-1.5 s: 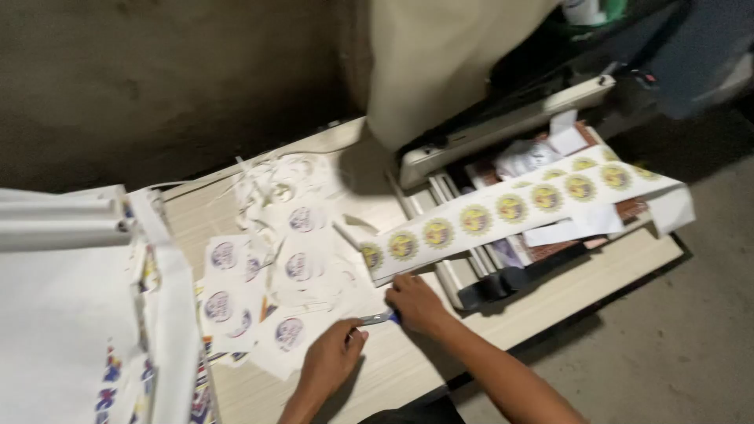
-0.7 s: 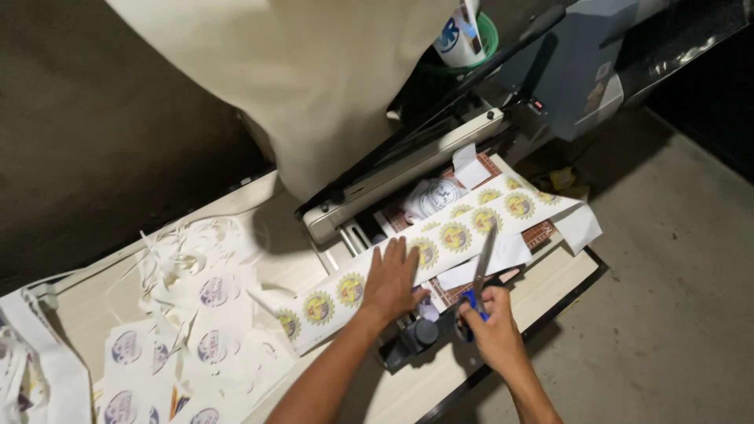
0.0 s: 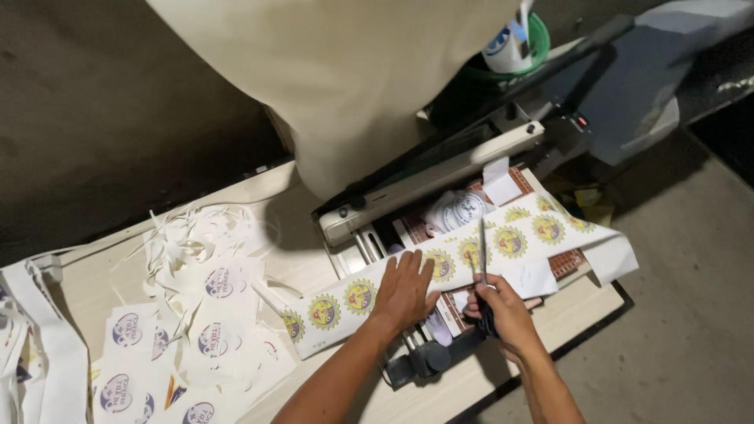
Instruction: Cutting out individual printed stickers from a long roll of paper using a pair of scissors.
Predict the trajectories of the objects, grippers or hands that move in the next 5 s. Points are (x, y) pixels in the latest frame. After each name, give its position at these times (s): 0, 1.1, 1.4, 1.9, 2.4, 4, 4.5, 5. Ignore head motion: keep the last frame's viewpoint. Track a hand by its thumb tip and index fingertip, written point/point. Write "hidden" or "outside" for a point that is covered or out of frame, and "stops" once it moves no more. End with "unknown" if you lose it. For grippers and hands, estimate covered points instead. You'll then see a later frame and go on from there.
blue-handled scissors: (483, 280) (534, 264) (473, 192) (440, 10) outside (598, 29) (385, 135) (320, 128)
long paper strip of yellow gear stickers: (454, 259) (443, 235) (427, 233) (425, 151) (385, 103) (401, 39) (238, 168) (174, 193)
left hand: (436, 295)/(430, 260) (394, 246)/(390, 238) (372, 236)/(374, 223) (397, 234)/(374, 199) (415, 231)/(412, 210) (174, 80)/(177, 86) unknown
right hand: (479, 288)/(473, 281) (494, 274)/(529, 250) (451, 224)/(459, 189) (406, 71)/(415, 33) outside (585, 63)/(581, 12) (371, 203)/(371, 164) (285, 167)/(302, 140)

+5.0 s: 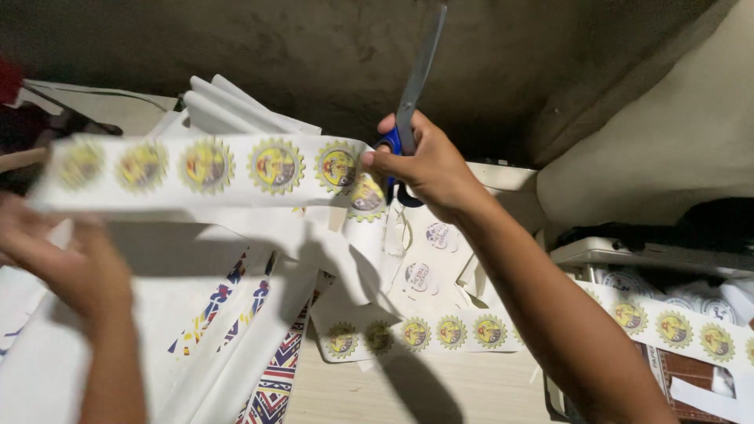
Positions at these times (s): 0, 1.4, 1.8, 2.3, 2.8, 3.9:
blue-handled scissors: (405, 122) (453, 295) (469, 272) (476, 305) (495, 335) (428, 326)
long paper strip of yellow gear stickers: (242, 171) (355, 271) (328, 292) (346, 274) (340, 262) (353, 256)
left hand: (87, 212)/(36, 213) (297, 258)/(319, 220) (317, 305)/(333, 273) (391, 288)/(394, 280) (378, 266)/(367, 240) (404, 260)/(396, 245)
right hand: (365, 158)/(383, 132) (450, 289)/(435, 287) (435, 287)/(447, 271) (490, 338)/(481, 294) (481, 362)/(481, 351) (418, 358)/(415, 350)

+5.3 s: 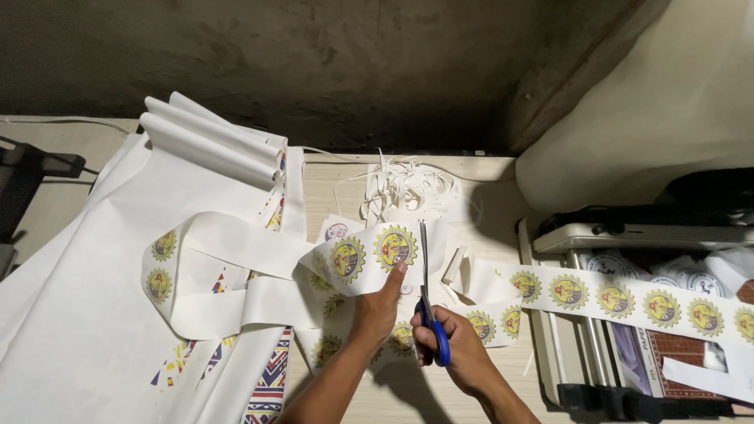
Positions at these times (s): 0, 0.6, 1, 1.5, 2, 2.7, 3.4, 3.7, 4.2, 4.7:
blue-handled scissors: (428, 304) (461, 262) (526, 238) (447, 242) (492, 241) (561, 135) (515, 95) (503, 231) (485, 225) (492, 197)
long paper strip of yellow gear stickers: (346, 259) (362, 260) (352, 250) (335, 275) (371, 267) (461, 254) (391, 293) (419, 225) (398, 222) (410, 288)
left hand: (402, 265)/(402, 264) (417, 269)/(413, 258) (275, 259)/(283, 228) (339, 283)/(336, 249) (299, 247)/(347, 210) (408, 294)/(411, 227) (371, 330)/(395, 308) (400, 203)/(425, 173) (383, 197)/(402, 171) (329, 413)/(348, 401)
right hand: (416, 328)/(414, 325) (436, 286)/(439, 279) (487, 269)/(499, 255) (408, 284)/(414, 227) (469, 298)/(478, 277) (555, 216)/(532, 175) (518, 149)/(533, 122) (448, 283)/(470, 232) (456, 268)/(448, 246) (479, 189)/(439, 184)

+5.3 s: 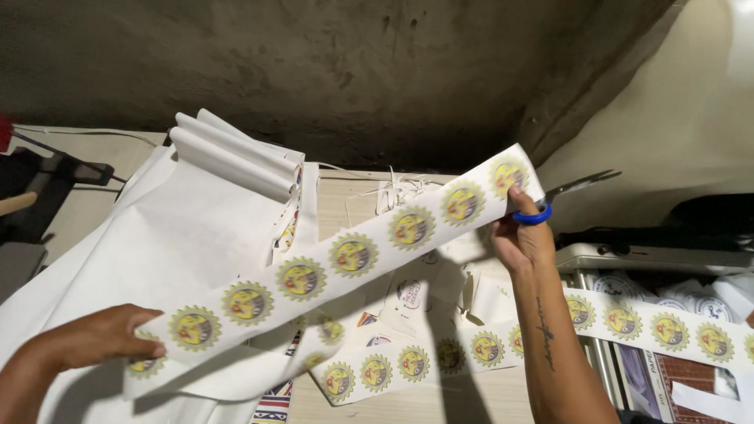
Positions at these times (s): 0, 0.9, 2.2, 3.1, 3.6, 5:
blue-handled scissors: (549, 197) (495, 252) (481, 248) (437, 358) (420, 332) (413, 318)
long paper strip of yellow gear stickers: (351, 256) (345, 263) (341, 274) (333, 269) (338, 276) (325, 296)
left hand: (175, 348)/(175, 340) (385, 291)/(397, 249) (388, 278)/(390, 265) (383, 263)/(378, 252) (392, 273)/(390, 263) (397, 291)/(395, 317)
right hand: (513, 191)/(511, 183) (454, 268)/(457, 265) (440, 272)/(443, 259) (417, 395)/(422, 378) (402, 365)/(405, 357) (403, 332)/(401, 336)

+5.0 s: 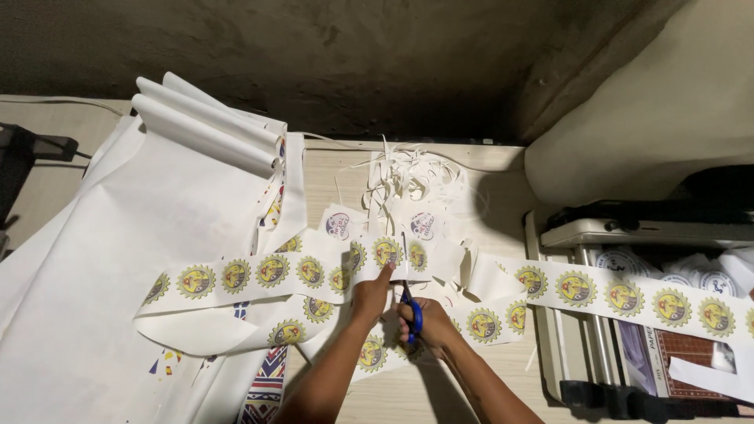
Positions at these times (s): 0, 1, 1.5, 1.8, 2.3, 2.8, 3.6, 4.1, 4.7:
blue-handled scissors: (408, 292) (459, 275) (408, 312) (409, 307) (412, 309) (407, 294) (434, 257) (464, 266) (408, 307)
long paper strip of yellow gear stickers: (316, 271) (309, 262) (314, 264) (314, 263) (316, 263) (318, 273) (318, 274) (324, 258) (322, 256)
left hand: (391, 265)/(389, 290) (374, 259)/(375, 253) (390, 256)/(392, 256) (393, 258)/(397, 260) (395, 260)/(394, 248) (395, 270)/(398, 283) (386, 284)/(385, 278) (379, 262)/(374, 251) (390, 255)/(389, 249)
right hand: (397, 307)/(395, 311) (436, 297)/(437, 299) (390, 342)/(394, 339) (394, 334)/(398, 335) (398, 334)/(401, 337) (393, 309)/(400, 317) (415, 274)/(419, 274) (440, 289)/(441, 292) (393, 339)/(397, 339)

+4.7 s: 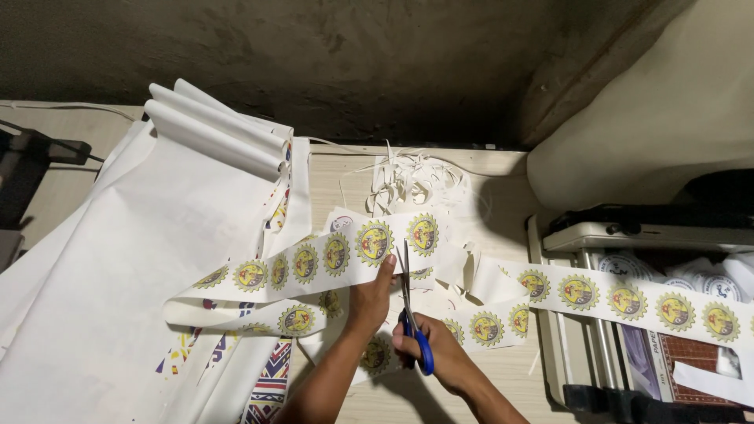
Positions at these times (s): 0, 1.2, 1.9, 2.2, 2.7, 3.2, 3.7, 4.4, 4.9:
blue-handled scissors: (409, 309) (404, 302) (448, 250) (452, 289) (400, 313) (404, 307) (410, 296) (440, 254) (445, 294)
long paper strip of yellow gear stickers: (324, 258) (314, 274) (324, 266) (318, 255) (330, 257) (332, 257) (324, 266) (323, 269) (328, 253)
left hand: (390, 257)/(390, 251) (394, 277)/(392, 277) (376, 279)/(380, 286) (373, 262)/(374, 261) (388, 259)/(388, 251) (393, 257)/(392, 246) (403, 272)/(405, 280) (381, 284)/(385, 283) (371, 253)/(367, 246)
right hand: (394, 340)/(398, 340) (394, 317)/(397, 324) (427, 274)/(432, 270) (428, 309)/(431, 311) (386, 342)/(390, 345) (392, 334)/(397, 338) (401, 313)/(406, 320) (422, 274)/(426, 271) (431, 320)/(430, 322)

